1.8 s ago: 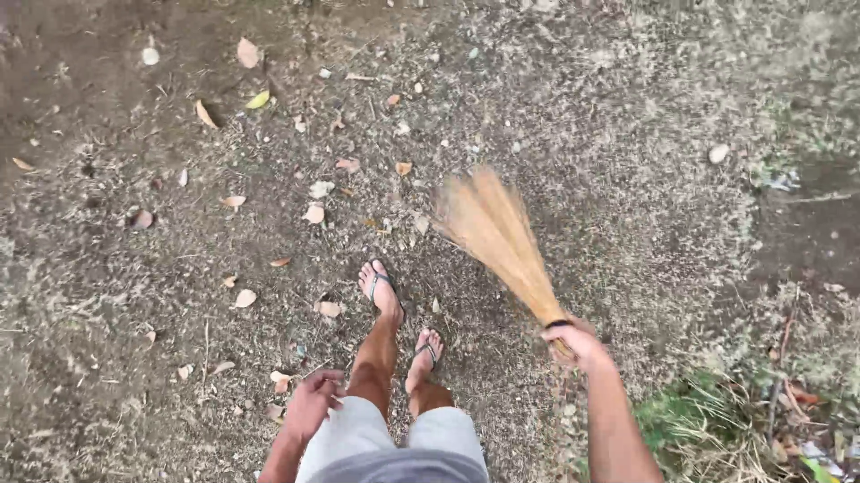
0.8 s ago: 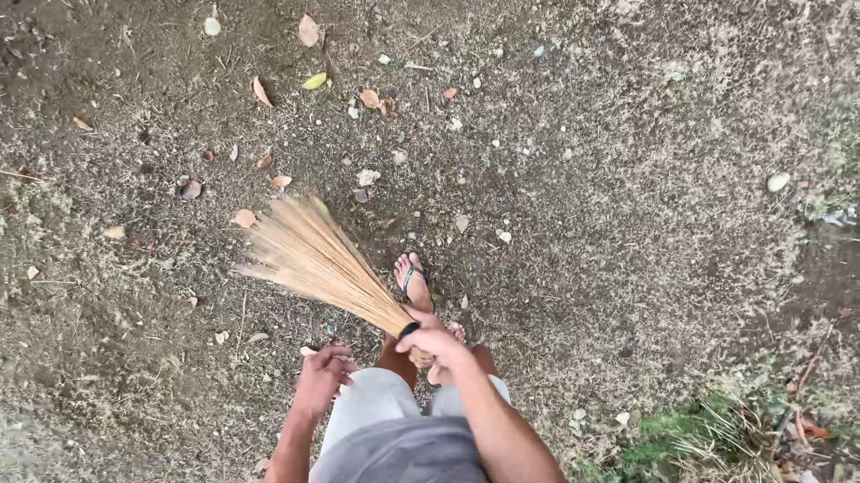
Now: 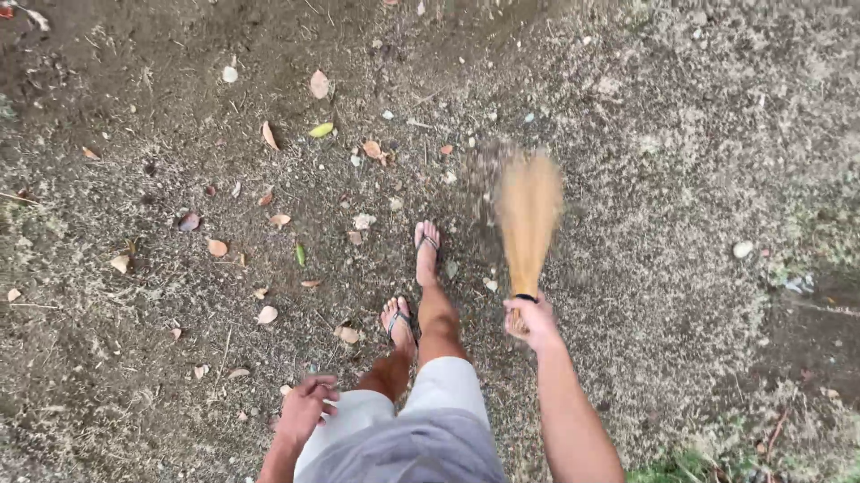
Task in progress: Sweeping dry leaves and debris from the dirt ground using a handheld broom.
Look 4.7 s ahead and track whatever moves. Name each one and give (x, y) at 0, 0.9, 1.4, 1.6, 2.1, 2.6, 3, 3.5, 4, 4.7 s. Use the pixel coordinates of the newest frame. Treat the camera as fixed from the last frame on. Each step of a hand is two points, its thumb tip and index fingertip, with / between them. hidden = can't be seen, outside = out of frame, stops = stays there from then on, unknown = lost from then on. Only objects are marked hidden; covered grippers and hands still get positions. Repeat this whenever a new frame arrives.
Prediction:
straw hand broom: (527, 235) (374, 162) (287, 200) (378, 198) (267, 250) (268, 146) (284, 81) (169, 92) (113, 91) (122, 146)
left hand: (322, 389)/(333, 380) (320, 352)/(329, 340) (291, 368)/(302, 356) (275, 380)/(288, 367) (253, 404)/(262, 387) (238, 361)/(250, 347) (205, 286)/(219, 275) (164, 242)/(182, 230) (121, 265)/(143, 252) (66, 250)/(90, 244)
right hand: (501, 305)/(510, 298) (433, 229)/(432, 204) (371, 264)/(368, 224) (370, 249)/(377, 245) (277, 323)/(285, 307) (331, 208)/(335, 185) (344, 106)/(347, 97) (250, 110)/(254, 92) (195, 120)/(197, 92) (205, 174)/(224, 158)

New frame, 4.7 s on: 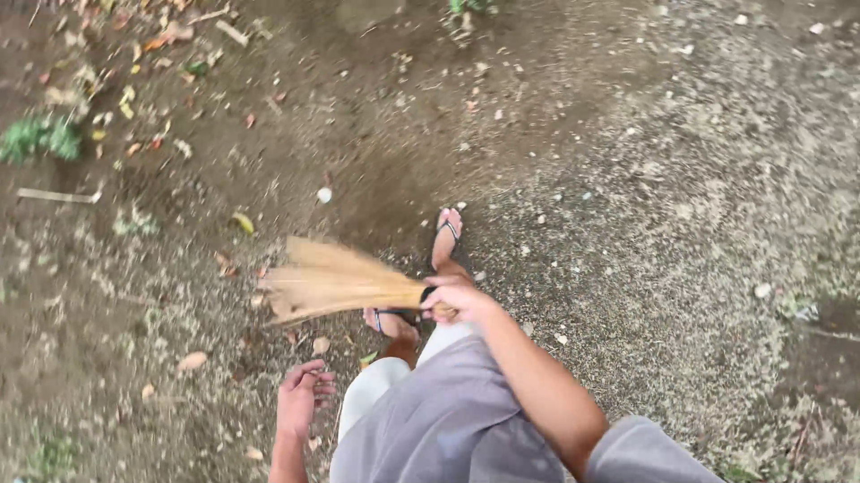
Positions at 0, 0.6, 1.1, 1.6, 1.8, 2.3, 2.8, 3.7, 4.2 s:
straw hand broom: (349, 284) (542, 111) (519, 39) outside outside outside outside (434, 69) (308, 77)
left hand: (314, 373)/(324, 364) (387, 214)/(395, 212) (417, 142)/(422, 145) (412, 100)/(420, 102) (407, 85)/(417, 87) (428, 92)/(435, 92) (432, 150)/(434, 146) (353, 208)/(358, 199) (330, 217)/(331, 201)
right hand: (425, 305)/(419, 283) (555, 152)/(557, 147) (540, 89)/(540, 83) (537, 2)/outside (569, 3)/outside (513, 32)/(511, 14) (514, 28)/outside (429, 89)/(431, 91) (307, 98)/(312, 101)

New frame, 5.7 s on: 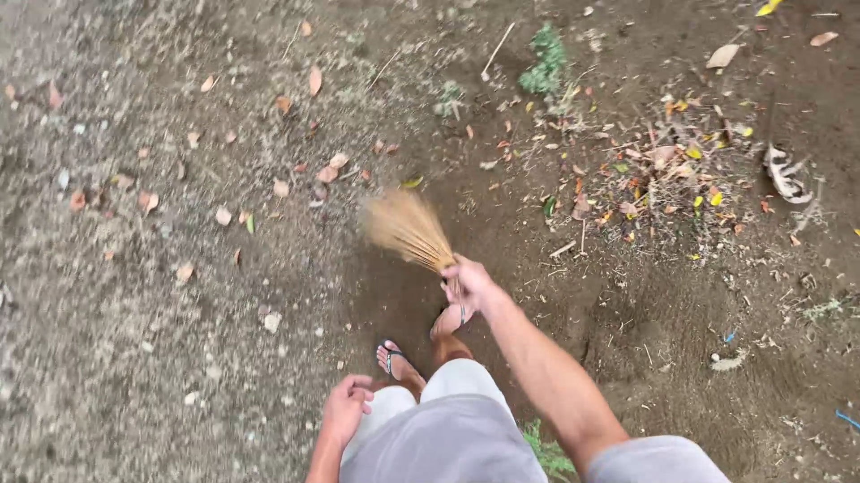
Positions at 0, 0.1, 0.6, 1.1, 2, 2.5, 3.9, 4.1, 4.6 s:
straw hand broom: (414, 235) (418, 220) (546, 157) (535, 93) (544, 17) (621, 52) (659, 60) (662, 37) (779, 28)
left hand: (357, 394)/(367, 383) (358, 386)/(368, 374) (372, 284)/(387, 280) (380, 192)/(393, 193) (450, 200)/(460, 201) (452, 208)/(463, 208) (468, 196)/(478, 195) (468, 196)/(479, 193) (525, 106)/(539, 111)
right hand: (443, 273)/(451, 253) (447, 235)/(443, 238) (538, 196)/(538, 197) (482, 141)/(509, 138) (548, 66)/(542, 75) (598, 82)/(598, 85) (669, 86)/(665, 92) (665, 80)/(669, 88) (726, 118)/(736, 136)

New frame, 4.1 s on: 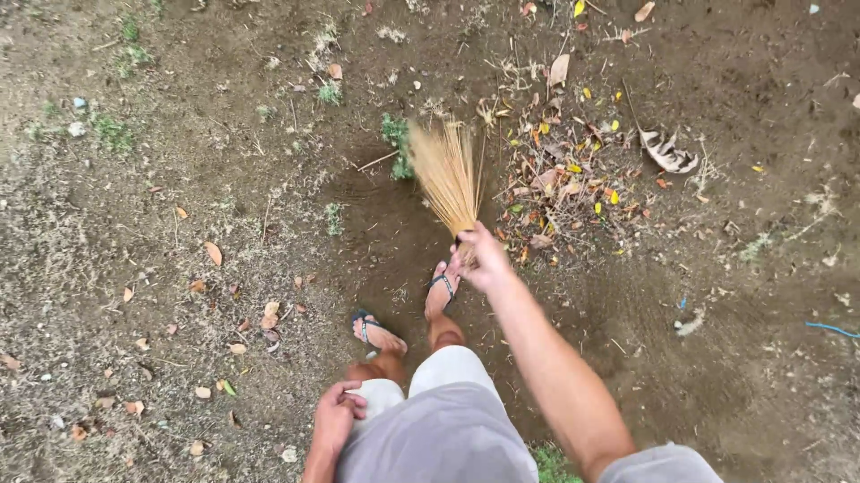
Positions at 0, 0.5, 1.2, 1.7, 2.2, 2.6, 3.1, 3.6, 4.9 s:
straw hand broom: (447, 181) (530, 163) (461, 467) (512, 427) (501, 383) (516, 234) (539, 130) (576, 366) (645, 235)
left hand: (348, 399)/(359, 383) (349, 323)/(367, 313) (409, 291)/(406, 293) (438, 320)/(439, 322) (414, 250)/(417, 259) (400, 197)/(402, 204) (395, 192)/(395, 200) (472, 202)/(474, 211) (529, 151)/(536, 162)
right hand: (464, 229)/(479, 214) (513, 279)/(541, 262) (442, 447)/(438, 447) (488, 393)/(486, 402) (456, 373)/(459, 375) (453, 296)/(456, 292) (485, 201)/(488, 197) (517, 380)/(510, 377) (574, 264)/(582, 258)

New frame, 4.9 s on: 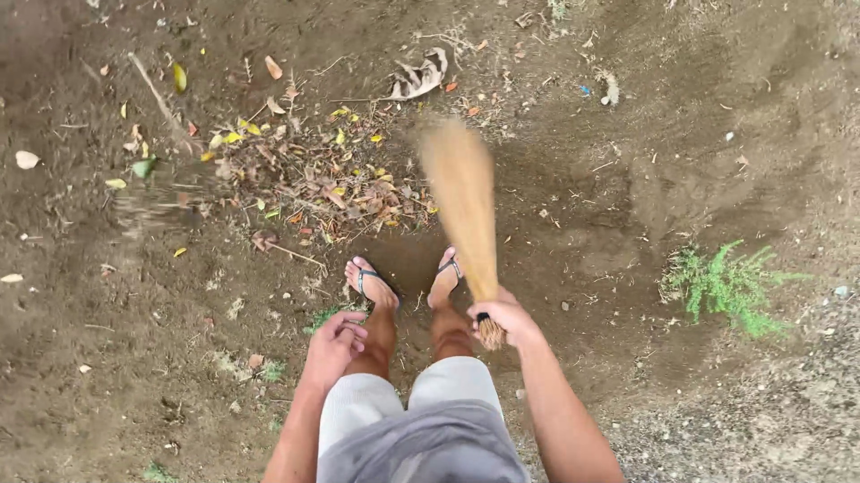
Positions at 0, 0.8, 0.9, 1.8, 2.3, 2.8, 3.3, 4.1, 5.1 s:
straw hand broom: (466, 221) (321, 214) (295, 213) (340, 257) (282, 282) (462, 264) (330, 245) (419, 173) (692, 73)
left hand: (349, 331)/(362, 317) (285, 351)/(299, 339) (282, 349)/(298, 337) (289, 356)/(303, 342) (258, 368)/(272, 354) (278, 343)/(290, 330) (376, 295)/(387, 288) (486, 266)/(489, 257) (540, 195)/(532, 194)
right hand: (467, 313)/(467, 291) (359, 286)/(362, 273) (370, 297)/(366, 263) (344, 319)/(351, 313) (293, 345)/(300, 334) (430, 307)/(433, 308) (446, 412)/(443, 376) (492, 241)/(515, 224) (653, 144)/(660, 144)

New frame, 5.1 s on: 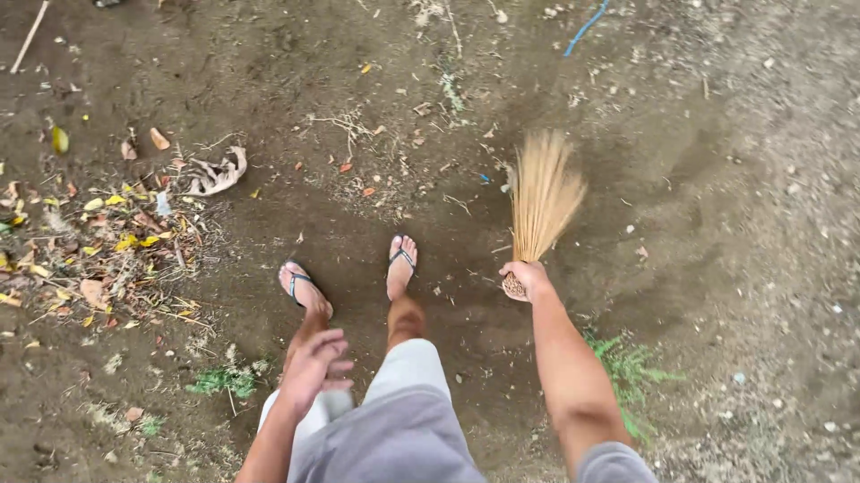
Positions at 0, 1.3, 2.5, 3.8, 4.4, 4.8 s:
straw hand broom: (539, 208) (479, 181) (334, 237) (29, 265) (318, 74) (454, 45)
left hand: (334, 345)/(341, 334) (335, 355)/(341, 343) (208, 368)/(223, 356) (158, 392)/(174, 377) (229, 264)/(243, 258) (301, 174)/(311, 173)
right hand: (501, 269)/(507, 270) (469, 256)/(477, 259) (328, 282)/(330, 286) (159, 343)/(154, 322) (370, 185)/(373, 175) (482, 111)/(485, 112)

